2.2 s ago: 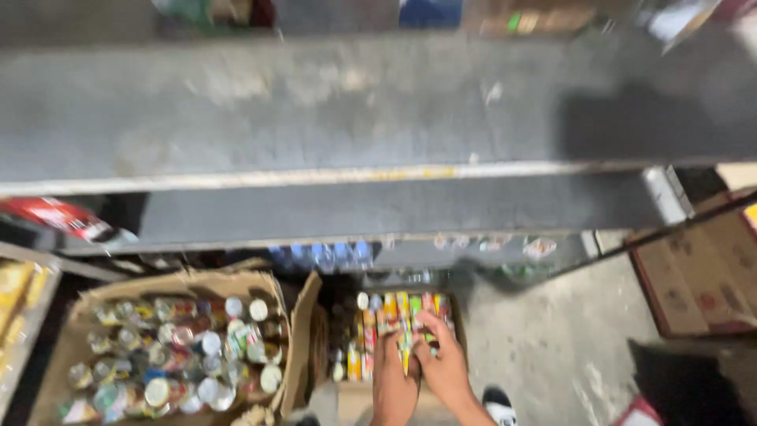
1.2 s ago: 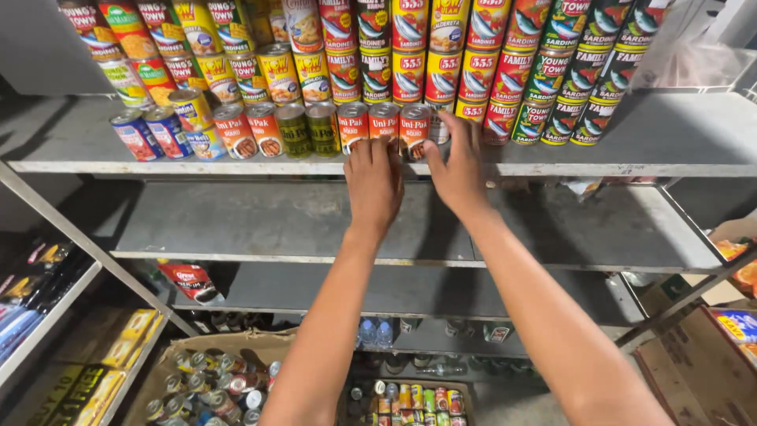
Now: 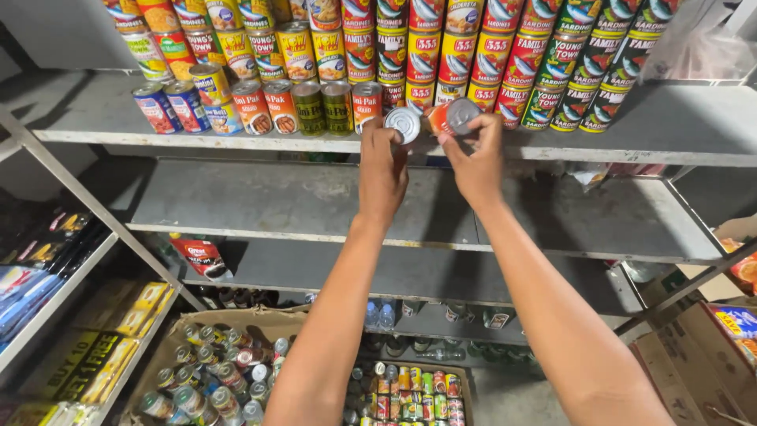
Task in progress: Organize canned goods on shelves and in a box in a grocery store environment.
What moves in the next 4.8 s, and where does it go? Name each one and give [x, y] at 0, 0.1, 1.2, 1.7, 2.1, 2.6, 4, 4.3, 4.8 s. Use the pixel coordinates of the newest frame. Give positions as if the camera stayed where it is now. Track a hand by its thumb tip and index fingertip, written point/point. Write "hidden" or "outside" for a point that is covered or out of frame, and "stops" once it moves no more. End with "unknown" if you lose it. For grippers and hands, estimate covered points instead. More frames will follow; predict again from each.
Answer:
red Uni-Pak squid can: [400, 125] [407, 142] outside outside outside [388, 404] [387, 402] [387, 400] [408, 396]
red Uni-Pak squid can: [455, 117] [464, 131] outside outside outside [400, 395] [391, 385] stops
left hand: [402, 151]/[394, 136] [413, 167]/[399, 154] outside outside outside/[392, 419] [395, 409]/[380, 397] [392, 410]/[381, 399] [390, 409]/[383, 401] [409, 404]/[406, 398]
right hand: [442, 138]/[471, 125] [451, 153]/[485, 132] outside outside outside/[415, 422] [398, 403]/[402, 392] [404, 410]/[403, 402] [408, 416]/[407, 409] [411, 419]/[410, 413]

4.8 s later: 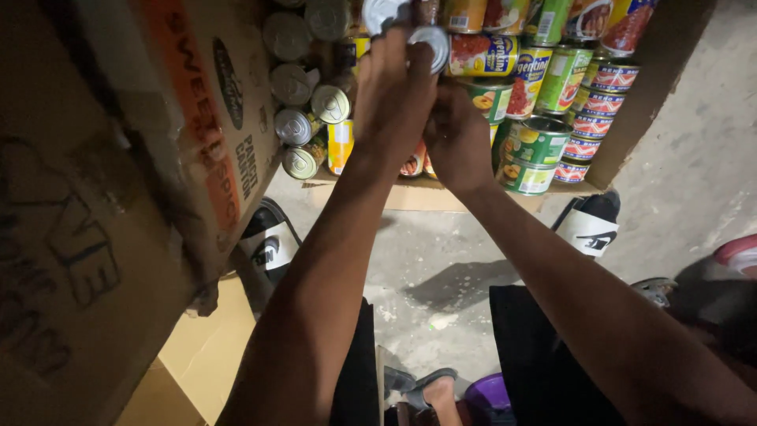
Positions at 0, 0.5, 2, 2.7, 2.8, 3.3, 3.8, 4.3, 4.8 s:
red Uni-Pak squid can: [428, 50] [414, 48] [420, 33] stops
yellow can: [341, 144] hidden [335, 142] [327, 157] [326, 154] [320, 156] [318, 154] [321, 160] [326, 164]
red-orange can: [379, 158] [379, 158] [379, 151] [380, 147] [389, 128] [328, 81] [316, 77] [330, 78] [330, 78]
red-orange can: [413, 162] [413, 162] [413, 162] [413, 162] [413, 162] [413, 162] [413, 162] [413, 162] [406, 148]
left hand: [429, 73]/[421, 52] [392, 72]/[383, 32] [353, 160]/[345, 119] [341, 178]/[330, 167] [339, 175]/[330, 165] [333, 178]/[319, 162] [325, 179]/[317, 164] [328, 186]/[306, 174] [377, 246]/[369, 234]
right hand: [429, 119]/[430, 100] [413, 71]/[436, 23] [388, 162]/[381, 126] [375, 183]/[386, 171] [386, 169]/[389, 159] [334, 110]/[337, 101] [327, 90]/[334, 77] [417, 111]/[419, 100] [409, 177]/[405, 161]

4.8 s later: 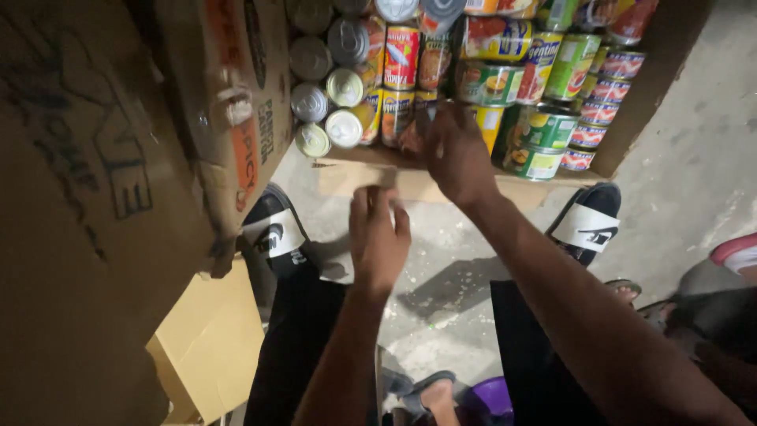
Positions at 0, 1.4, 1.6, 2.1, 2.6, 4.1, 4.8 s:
red-orange can: [423, 124] [407, 61] stops
yellow can: hidden [440, 124] [411, 101] [399, 89] [394, 90] [399, 111] [399, 111]
yellow can: [486, 128] [491, 134] [495, 121] [494, 133] [480, 131] [446, 86] [446, 86]
yellow and red Argentina can: [496, 38] [496, 38] [496, 38] [496, 38] [496, 38] [521, 61] [528, 67]
yellow and red Argentina can: [538, 66] [538, 66] [538, 66] [538, 66] [538, 66] [553, 82] [554, 90]
left hand: [399, 207]/[392, 194] [450, 143]/[436, 138] [422, 130]/[415, 120] [411, 117]/[399, 97] [407, 120]/[395, 100] [522, 93]/[520, 50] [535, 69]/[515, 41]
right hand: [430, 143]/[427, 126] [510, 126]/[520, 117] [497, 132]/[513, 102] [498, 130]/[505, 115] [469, 159]/[487, 149] [595, 90]/[602, 66] [570, 93]/[593, 56]

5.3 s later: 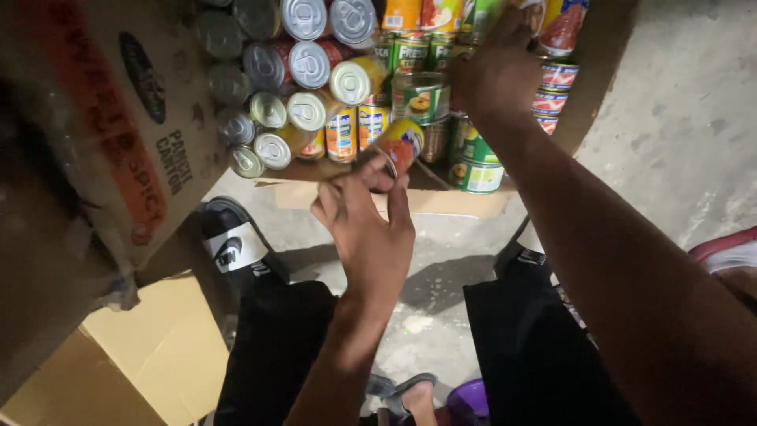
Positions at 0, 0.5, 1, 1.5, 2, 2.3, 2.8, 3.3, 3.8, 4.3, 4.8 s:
yellow and red Argentina can: [399, 147] [332, 166] [300, 162] [304, 150] [305, 172] [311, 169] [305, 169] [298, 159] stops
yellow and red Argentina can: [459, 103] [444, 120] [428, 139] [351, 163] [341, 167] [343, 170] [340, 164] [335, 152] stops
light green tuna can: [455, 83] [455, 83] [455, 83] [455, 83] [455, 83] [455, 83] [455, 83] [455, 83] [507, 108] [507, 115] [532, 135]
yellow can with red picture: [440, 14] [440, 14] [440, 14] [440, 14] [440, 14] [440, 14] [440, 14] [440, 14] [440, 30] [440, 49] [439, 71]
left hand: [405, 183]/[385, 164] [337, 191]/[319, 179] [304, 192]/[298, 184] [310, 182]/[303, 172] [306, 199]/[282, 168] [306, 198]/[285, 170] [318, 208]/[288, 175] [427, 218]/[416, 186] [442, 41]/[440, 10] [440, 30]/[439, 14] [435, 70]/[435, 64]
right hand: [454, 63]/[517, 19] [443, 54]/[475, 37] [405, 168]/[448, 135] [330, 190]/[342, 153] [324, 199]/[327, 158] [325, 202]/[331, 159] [328, 208]/[339, 156] [478, 199]/[494, 164] [513, 118]/[524, 79] [510, 126]/[519, 87] [516, 153]/[535, 142]

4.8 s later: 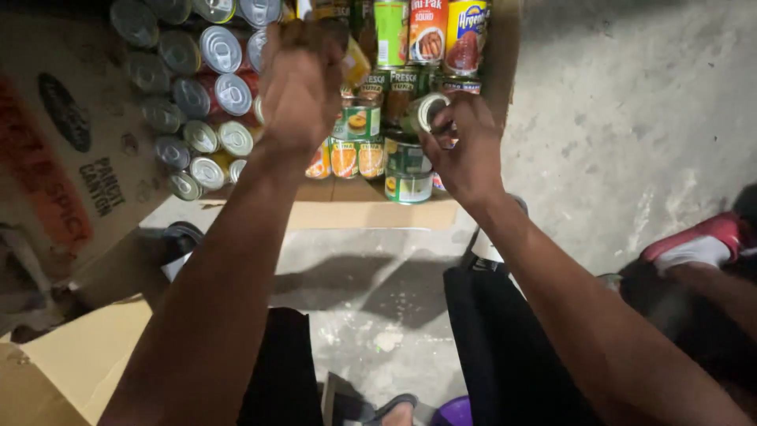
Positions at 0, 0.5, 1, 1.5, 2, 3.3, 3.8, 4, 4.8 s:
light green tuna can: [428, 114] [352, 136] [294, 121] [284, 95] [260, 95] stops
yellow can with red picture: [345, 57] [244, 148] [198, 123] [178, 136] [174, 147] [263, 89] [292, 31] [292, 27] outside
short green Del Monte can: [357, 121] [357, 121] [357, 121] [357, 121] [357, 121] [388, 37] [405, 49] [411, 53] [411, 53]
left hand: [328, 53]/[326, 48] [234, 181]/[222, 167] [193, 164]/[177, 155] [165, 171]/[151, 167] [156, 183]/[139, 176] [245, 100]/[221, 81] [280, 29]/[260, 13] [281, 27]/[259, 1] outside
right hand: [422, 132]/[436, 121] [328, 172]/[348, 117] [258, 148]/[281, 86] [252, 114]/[247, 51] [266, 112]/[271, 79] [349, 61]/[363, 46] outside outside outside

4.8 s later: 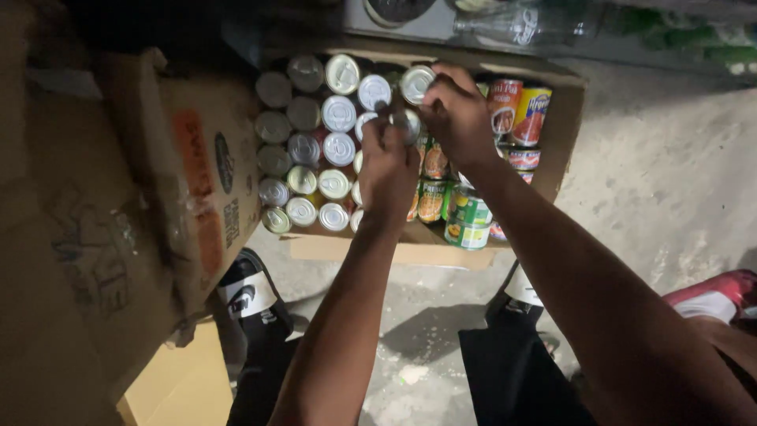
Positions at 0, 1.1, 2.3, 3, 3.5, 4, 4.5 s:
yellow can with red picture: [405, 124] [404, 140] stops
orange-yellow can: [418, 85] [408, 104] stops
red Uni-Pak squid can: [504, 106] [514, 113] [435, 177] [397, 174] stops
yellow and red Argentina can: [531, 116] [531, 116] [531, 116] [531, 116] [531, 116] [531, 116] [519, 141]
left hand: [411, 144]/[400, 129] [467, 158]/[460, 154] [422, 220]/[411, 220] [406, 213]/[399, 213] [427, 234]/[409, 230] [509, 220]/[503, 213] [503, 209]/[503, 203]
right hand: [423, 105]/[431, 99] [507, 139]/[517, 116] [448, 204]/[452, 197] [406, 198]/[407, 194] [451, 225]/[446, 204] [531, 199]/[541, 181] [512, 146]/[533, 120]

